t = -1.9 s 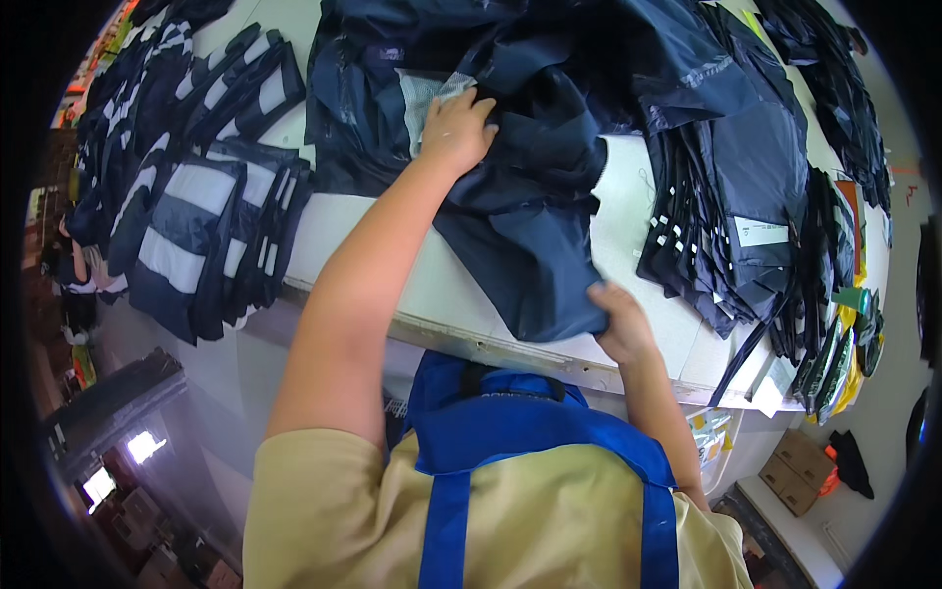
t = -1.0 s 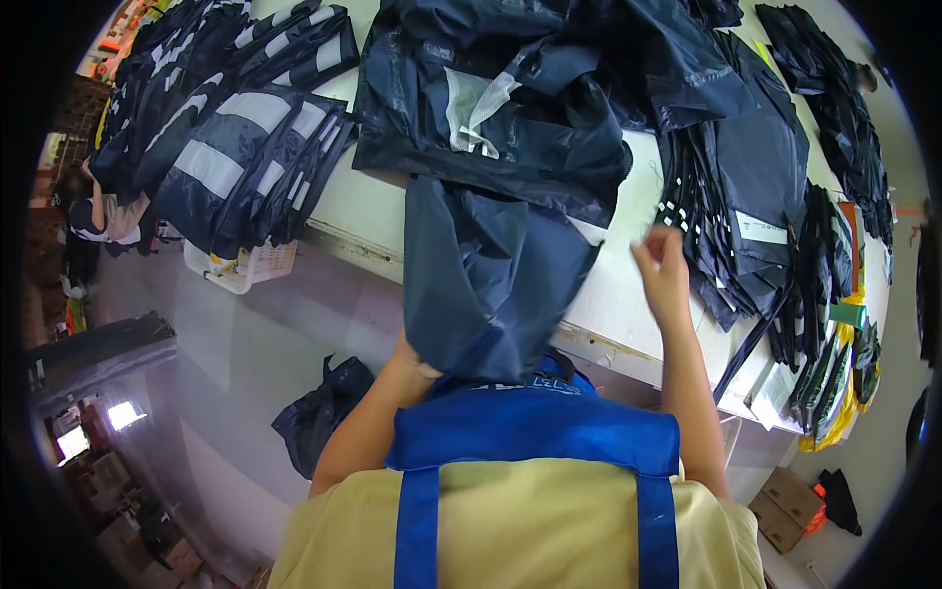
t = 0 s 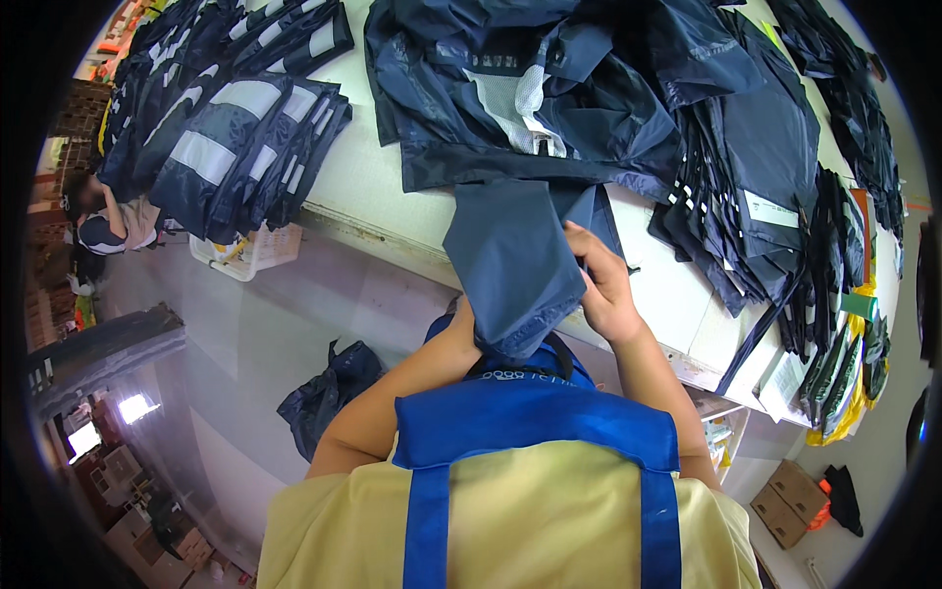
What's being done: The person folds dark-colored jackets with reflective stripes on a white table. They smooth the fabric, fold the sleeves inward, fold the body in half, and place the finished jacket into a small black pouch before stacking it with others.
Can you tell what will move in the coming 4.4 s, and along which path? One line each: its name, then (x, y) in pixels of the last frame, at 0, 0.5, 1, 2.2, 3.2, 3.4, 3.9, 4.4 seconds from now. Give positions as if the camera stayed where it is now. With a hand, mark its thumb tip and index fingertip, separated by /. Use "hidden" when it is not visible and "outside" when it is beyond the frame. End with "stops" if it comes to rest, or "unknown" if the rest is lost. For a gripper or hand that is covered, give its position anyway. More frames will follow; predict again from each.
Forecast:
navy jacket with reflective stripes: (530, 133) (529, 139) (563, 152) (606, 137) (629, 153) (621, 158) (615, 164) (611, 167)
thread snips on a dark strap: (804, 230) (804, 230) (804, 230) (799, 205) (707, 297) (700, 295) (697, 303) (693, 307)
left hand: (548, 282)/(548, 246) (505, 203)/(525, 191) (493, 280)/(518, 280) (629, 316)/(642, 270) (667, 282)/(665, 238) (666, 293)/(664, 249) (662, 299)/(652, 253) (659, 304)/(648, 259)
right hand: (561, 278)/(552, 254) (552, 338)/(608, 282) (647, 319)/(632, 289) (797, 208)/(805, 200) (693, 309)/(699, 287) (683, 309)/(695, 285) (678, 314)/(693, 292) (674, 314)/(687, 296)

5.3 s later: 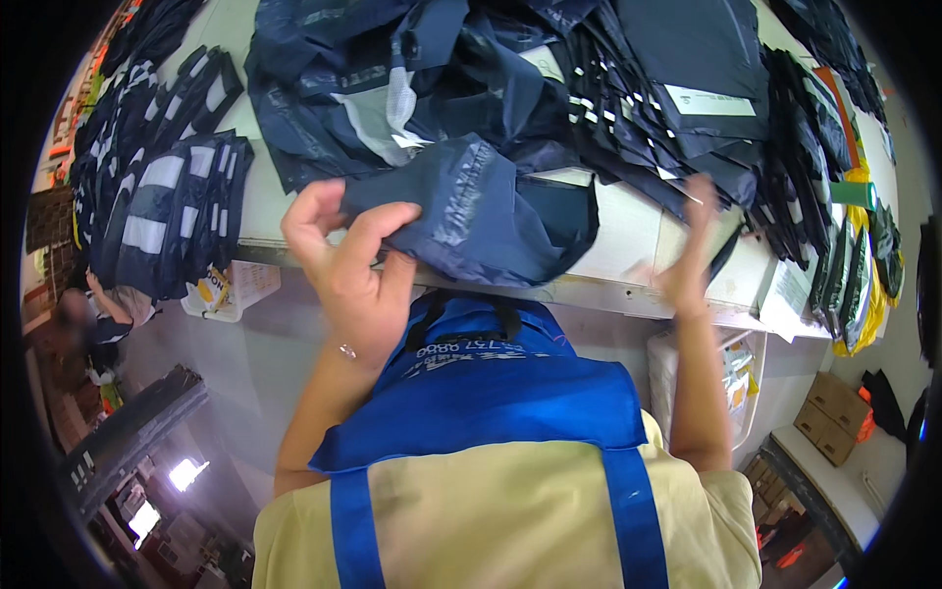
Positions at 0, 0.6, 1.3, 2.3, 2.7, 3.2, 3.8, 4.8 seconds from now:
navy jacket with reflective stripes: (419, 110) (438, 120) (427, 149) (424, 172) (425, 155) (423, 147) (426, 146) (417, 111)
left hand: (401, 236)/(404, 207) (348, 266)/(352, 245) (379, 283)/(375, 283) (395, 314)/(375, 284) (498, 267)/(503, 242) (488, 268)/(487, 202) (485, 278)/(498, 241) (470, 243)/(467, 228)
right hand: (637, 261)/(699, 193) (610, 259)/(599, 230) (551, 279)/(550, 242) (467, 244)/(472, 181) (544, 175)/(551, 149) (508, 285)/(499, 236) (554, 300)/(520, 278) (503, 254)/(492, 235)

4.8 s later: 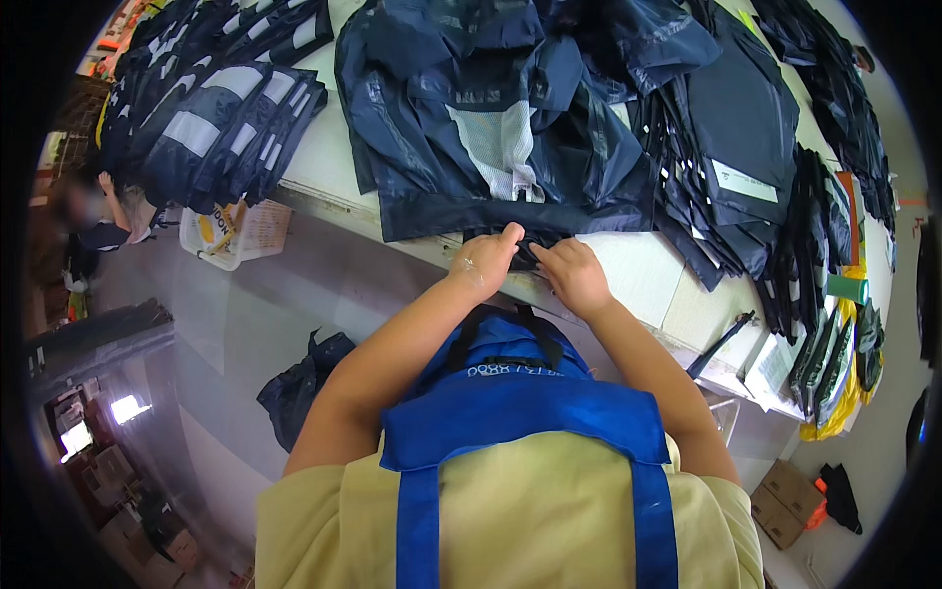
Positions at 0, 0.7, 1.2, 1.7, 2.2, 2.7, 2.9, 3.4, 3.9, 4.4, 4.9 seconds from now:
navy jacket with reflective stripes: (500, 118) (491, 100) (490, 94) (490, 94) (481, 102) (478, 110) (480, 113) (483, 114) (483, 110) (485, 107) (490, 108)
left hand: (512, 250)/(513, 236) (523, 226)/(520, 220) (527, 211)/(523, 201) (513, 200)/(515, 184) (481, 215)/(483, 203) (545, 231)/(553, 217) (544, 233)/(548, 232) (569, 248)/(555, 244) (555, 239)/(547, 240) (532, 223)/(527, 223) (448, 190)/(440, 191)
right hand: (541, 267)/(536, 247) (550, 218)/(548, 210) (545, 224)/(546, 196) (556, 215)/(563, 194) (551, 223)/(553, 198) (566, 227)/(571, 199) (582, 246)/(582, 218) (579, 249)/(576, 238) (569, 247)/(572, 239) (566, 240)/(574, 236) (582, 238)/(589, 235)

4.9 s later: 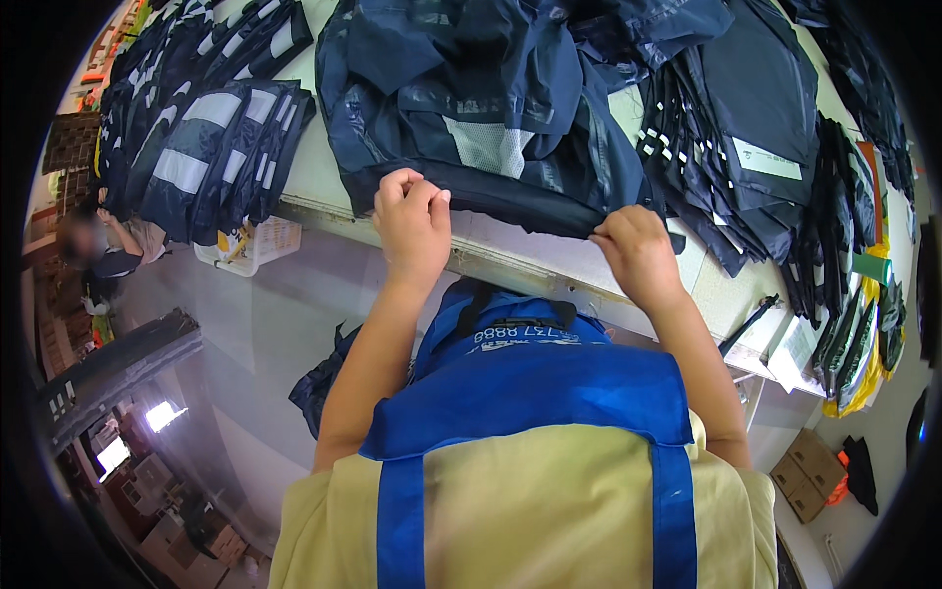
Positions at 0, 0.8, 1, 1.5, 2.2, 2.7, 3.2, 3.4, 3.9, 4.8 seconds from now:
navy jacket with reflective stripes: (486, 103) (498, 103) (526, 100) (525, 98) (522, 92) (521, 124) (529, 143) (519, 132) (516, 124) (504, 76)
left hand: (451, 196)/(442, 198) (597, 184)/(572, 179) (623, 188)/(587, 188) (631, 183)/(587, 181) (640, 181)/(599, 181) (608, 282)/(612, 268) (407, 171)/(367, 168) (415, 182)/(400, 162) (461, 233)/(436, 218) (406, 112)/(390, 81)
right hand: (596, 238)/(604, 235) (744, 247)/(746, 243) (640, 238)/(663, 210) (647, 253)/(658, 246) (611, 258)/(628, 257) (678, 224)/(677, 194) (712, 290)/(713, 260) (713, 260)/(729, 235) (639, 120)/(663, 113) (586, 79)/(602, 81)

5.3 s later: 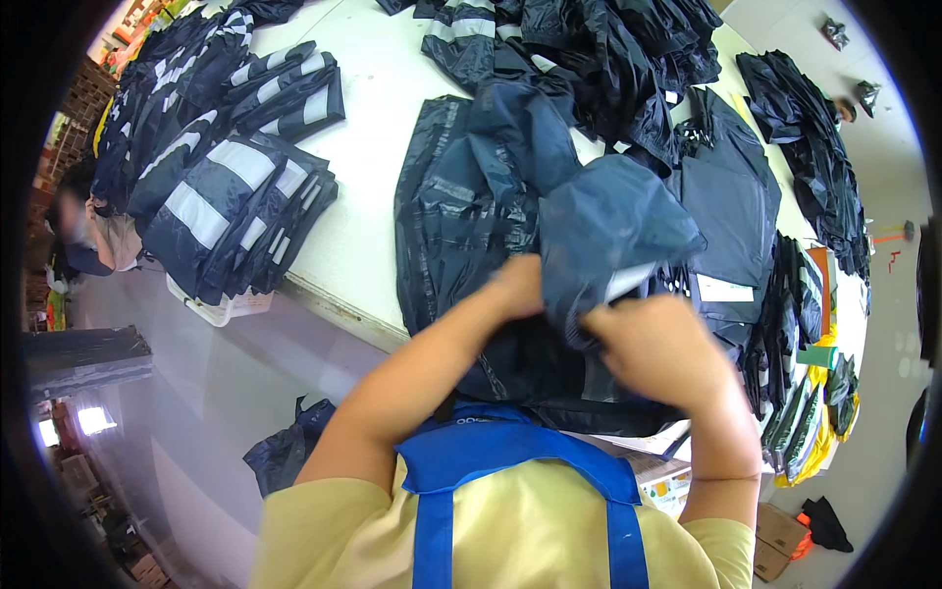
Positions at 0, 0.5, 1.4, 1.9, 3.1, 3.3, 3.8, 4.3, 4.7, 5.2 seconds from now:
navy jacket with reflective stripes: (537, 250) (524, 258) (536, 260) (534, 257) (479, 287) (480, 285) (480, 287) (477, 301) (493, 296) (564, 296)
left hand: (550, 277)/(556, 272) (520, 331)/(532, 295) (449, 301)/(458, 275) (459, 248)/(446, 228) (409, 331)/(390, 322) (414, 323)/(402, 313) (374, 305)/(371, 303) (437, 294)/(434, 291) (457, 300)/(456, 298) (512, 362)/(519, 328)
right hand: (619, 341)/(596, 320) (558, 362)/(543, 344) (700, 208)/(696, 203) (722, 266)/(711, 252) (460, 342)/(455, 335) (455, 336)/(449, 327) (456, 338)/(453, 331) (482, 291)/(489, 290) (482, 312)/(503, 308) (574, 301)/(578, 293)

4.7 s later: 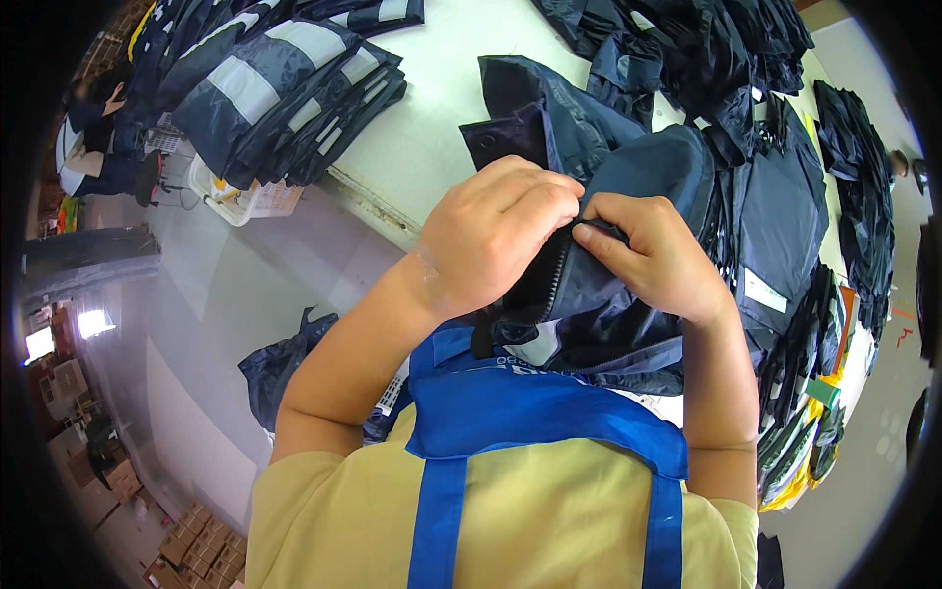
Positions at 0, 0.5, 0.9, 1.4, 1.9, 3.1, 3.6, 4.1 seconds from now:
navy jacket with reflective stripes: (596, 221) (660, 240) (686, 280) (720, 280) (716, 280) (648, 272) (614, 236) (668, 245)
thread snips on a dark strap: hidden hidden (727, 414) (739, 418) (710, 359) (728, 374) hidden hidden
left hand: (558, 216)/(564, 211) (596, 298)/(614, 263) (670, 245)/(682, 232) (695, 300)/(718, 300) (677, 349)/(702, 354) (586, 307)/(617, 284) (592, 85)/(572, 71) (514, 40)/(462, 71)
right hand: (578, 236)/(595, 238) (668, 248)/(669, 242) (740, 404)/(743, 415) (748, 416)/(748, 413) (730, 375)/(738, 346) (732, 370)/(738, 375) (692, 354)/(698, 329) (814, 349)/(822, 340)

